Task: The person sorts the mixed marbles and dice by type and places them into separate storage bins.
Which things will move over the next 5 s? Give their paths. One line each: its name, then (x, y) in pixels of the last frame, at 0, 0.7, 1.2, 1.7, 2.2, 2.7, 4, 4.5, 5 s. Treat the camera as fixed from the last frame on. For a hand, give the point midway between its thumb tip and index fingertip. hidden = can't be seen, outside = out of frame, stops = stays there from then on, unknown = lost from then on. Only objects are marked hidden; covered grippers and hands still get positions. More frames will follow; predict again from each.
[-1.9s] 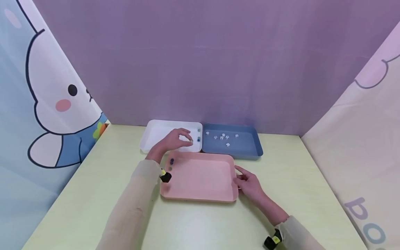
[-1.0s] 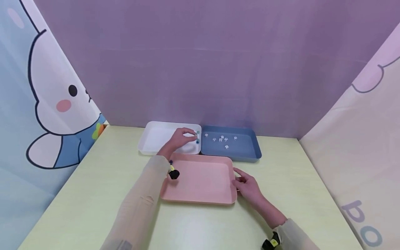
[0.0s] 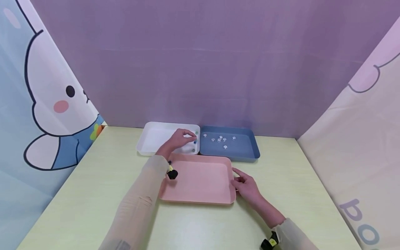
teal glass marble: (170, 162) (170, 162) (170, 162) hidden hidden hidden (176, 163) (186, 153) (195, 143)
left hand: (195, 138) (187, 143) (176, 150) (169, 159) (167, 164) (169, 165) (175, 164) (185, 154) (194, 143)

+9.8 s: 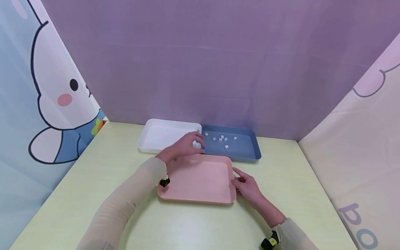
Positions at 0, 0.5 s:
dark blue glass marble: (203, 149) (198, 140)
left hand: (203, 150) (198, 141)

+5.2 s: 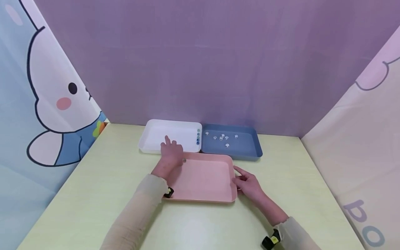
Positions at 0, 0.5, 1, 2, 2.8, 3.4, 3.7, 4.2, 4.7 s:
gray-green glass marble: (185, 160) (185, 160) (201, 160) (201, 159) (198, 136) (196, 132) (194, 133) (196, 135) (197, 136)
left hand: (179, 157) (185, 154) (198, 160) (201, 160) (199, 137) (195, 133) (194, 133) (195, 136) (197, 137)

